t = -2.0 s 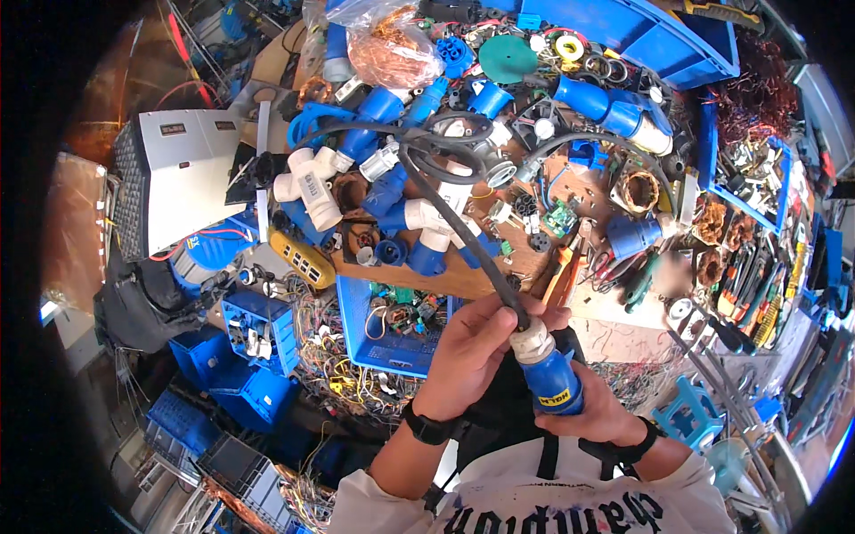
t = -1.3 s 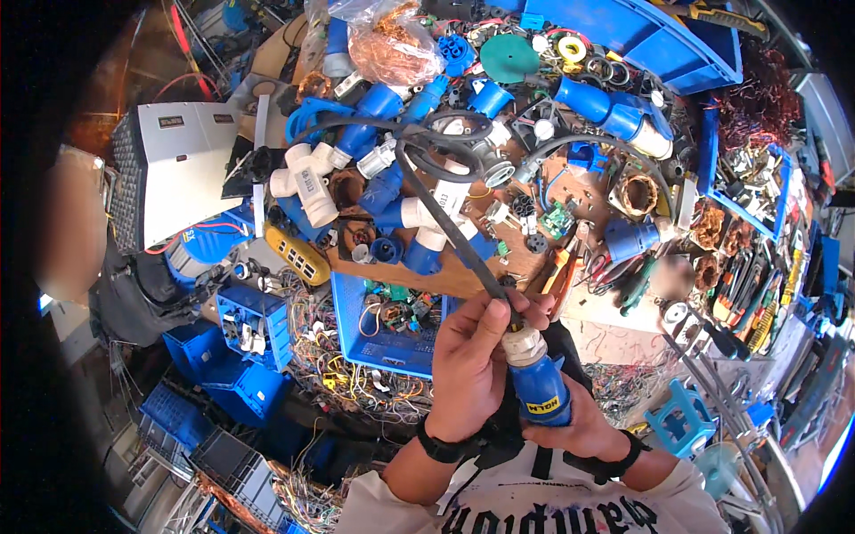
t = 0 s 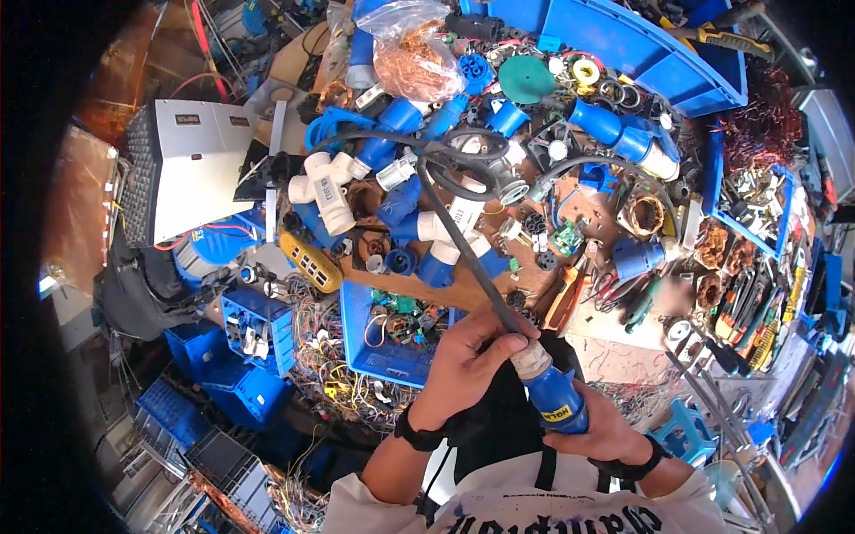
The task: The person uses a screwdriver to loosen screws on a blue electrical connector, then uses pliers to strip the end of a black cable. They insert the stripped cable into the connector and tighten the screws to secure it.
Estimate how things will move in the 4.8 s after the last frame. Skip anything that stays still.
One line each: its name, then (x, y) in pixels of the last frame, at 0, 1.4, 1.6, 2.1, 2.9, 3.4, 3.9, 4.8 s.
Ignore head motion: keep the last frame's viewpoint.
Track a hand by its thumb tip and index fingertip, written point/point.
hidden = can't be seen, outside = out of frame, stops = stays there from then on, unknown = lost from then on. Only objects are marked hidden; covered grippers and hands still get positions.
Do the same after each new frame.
blue electrical connector with white collar: (550, 390) (558, 402) (562, 397) (566, 396) (581, 386) (567, 394) (560, 406) (566, 390)
coiled thick black cable: (452, 230) (438, 212) (434, 211) (431, 217) (465, 188) (452, 184) (440, 174) (437, 174)
left hand: (521, 340)/(529, 335) (486, 344)/(523, 338) (490, 342)/(518, 335) (502, 360)/(505, 345) (540, 365)/(534, 346) (519, 365)/(515, 348) (498, 370)/(496, 348) (527, 344)/(530, 315)
right hand: (544, 445)/(550, 395) (552, 456)/(551, 405) (554, 444)/(566, 394) (567, 437)/(581, 390) (599, 417)/(600, 367) (591, 425)/(587, 376) (583, 441)/(575, 388) (565, 426)/(569, 372)

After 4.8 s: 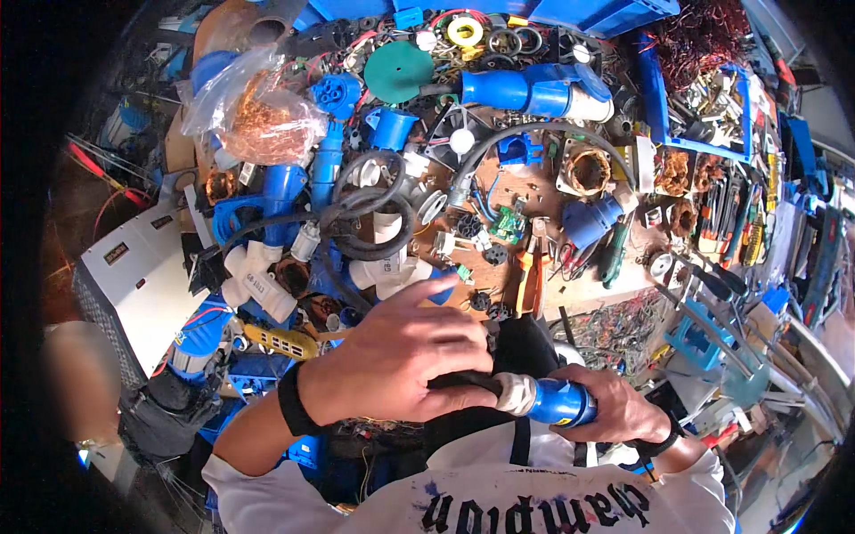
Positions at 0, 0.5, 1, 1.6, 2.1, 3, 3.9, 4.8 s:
blue electrical connector with white collar: (550, 400) (541, 387) (520, 378) (512, 389) (484, 423) (449, 437) (393, 506) outside
coiled thick black cable: (329, 267) (345, 282) (352, 282) (363, 287) (358, 293) (389, 288) (340, 402) (361, 524)
orange-handled pliers: (530, 278) (530, 278) (530, 278) (530, 278) (530, 278) (544, 262) (498, 486) (508, 508)
left hand: (486, 401)/(480, 375) (485, 402)/(465, 375) (526, 399)/(522, 351) (520, 393)/(508, 366) (489, 423)/(477, 399) (475, 447)/(452, 406) (421, 509)/(402, 484) outside
right hand: (559, 434)/(549, 381) (538, 424)/(529, 371) (513, 422)/(498, 362) (554, 318)/(556, 289) (539, 296)/(554, 265) (554, 284)/(555, 257) (557, 512)/(480, 483) (564, 532)/(495, 508)

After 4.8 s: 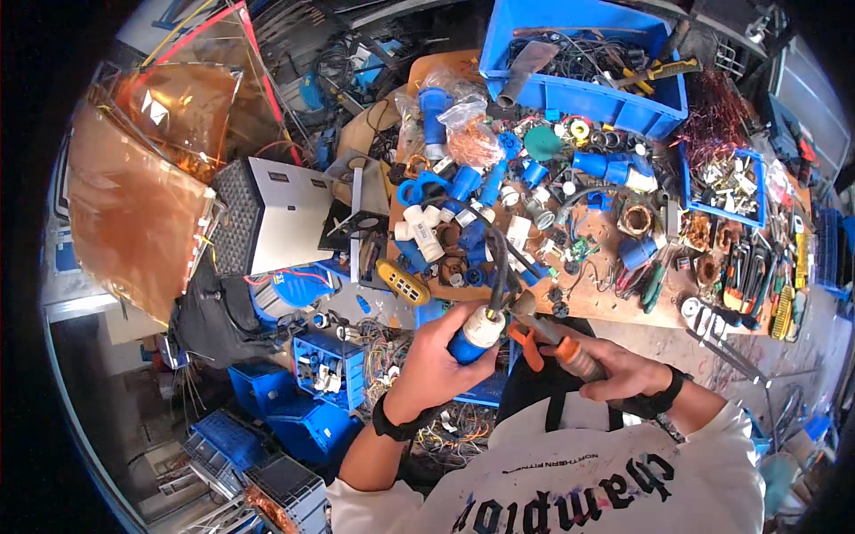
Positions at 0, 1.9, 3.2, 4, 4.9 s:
blue electrical connector with white collar: (474, 336) (410, 391) (610, 388) (608, 355) (550, 285)
coiled thick black cable: (497, 254) (495, 431) (666, 429) (664, 405) (639, 358)
orange-handled pliers: (553, 344) (578, 414) (753, 403) (748, 393) (706, 367)
left hand: (498, 353)/(493, 311) (387, 399)/(400, 379) (591, 390)/(634, 370) (586, 371)/(625, 332) (568, 317)/(552, 285)
right hand: (586, 397)/(546, 340) (609, 472)/(562, 429) (767, 443)/(737, 410) (753, 441)/(745, 392) (713, 415)/(696, 375)

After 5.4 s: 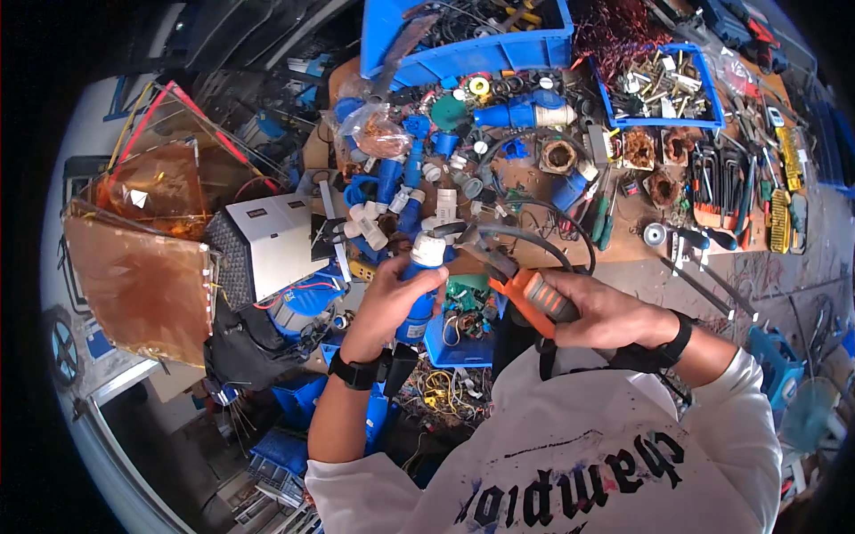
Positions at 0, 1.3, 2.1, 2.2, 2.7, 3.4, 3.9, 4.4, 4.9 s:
blue electrical connector with white collar: (422, 274) (404, 259) (457, 272) (470, 276) (484, 278) stops
coiled thick black cable: (534, 238) (481, 192) (524, 192) (540, 196) (553, 201) (554, 196) stops
orange-handled pliers: (524, 288) (535, 265) (500, 287) (506, 294) (530, 294) (533, 288) (536, 287) (537, 280) (538, 279)
left hand: (442, 269)/(442, 274) (421, 243)/(421, 248) (470, 280)/(466, 280) (483, 283)/(477, 280) (496, 288)/(490, 280) (496, 282)/(488, 266) (499, 287)/(494, 275) stops
right hand: (556, 336)/(518, 289) (537, 317)/(524, 267) (507, 321)/(496, 289) (514, 328)/(506, 293) (538, 330)/(529, 289) (543, 324)/(533, 285) (548, 323)/(535, 277) (554, 316)/(532, 267) (554, 313)/(537, 276)

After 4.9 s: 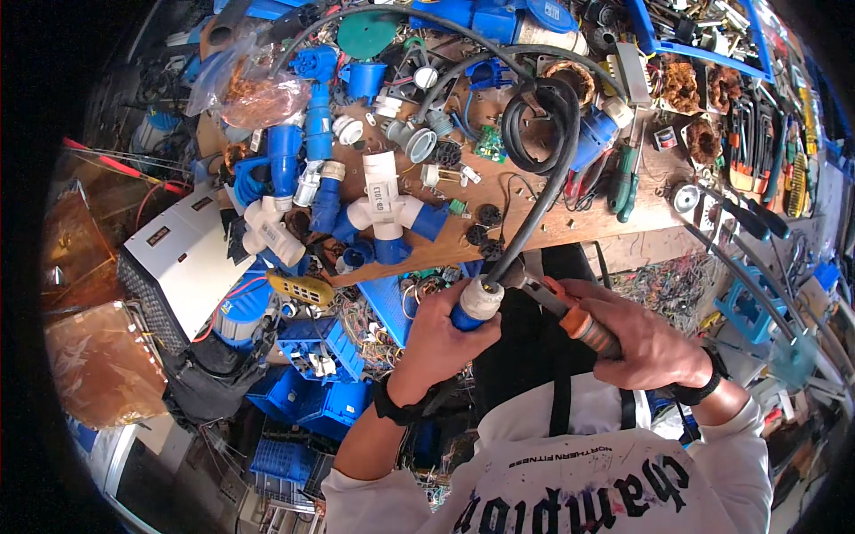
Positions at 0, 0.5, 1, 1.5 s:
orange-handled pliers: (566, 314) (579, 329) stops
left hand: (496, 318)/(485, 296) (485, 312)/(469, 289) (499, 310)/(483, 291) (511, 313)/(497, 295)
right hand: (598, 370)/(565, 308) (608, 388)/(574, 319) (610, 395)/(574, 316) (596, 381)/(565, 302)

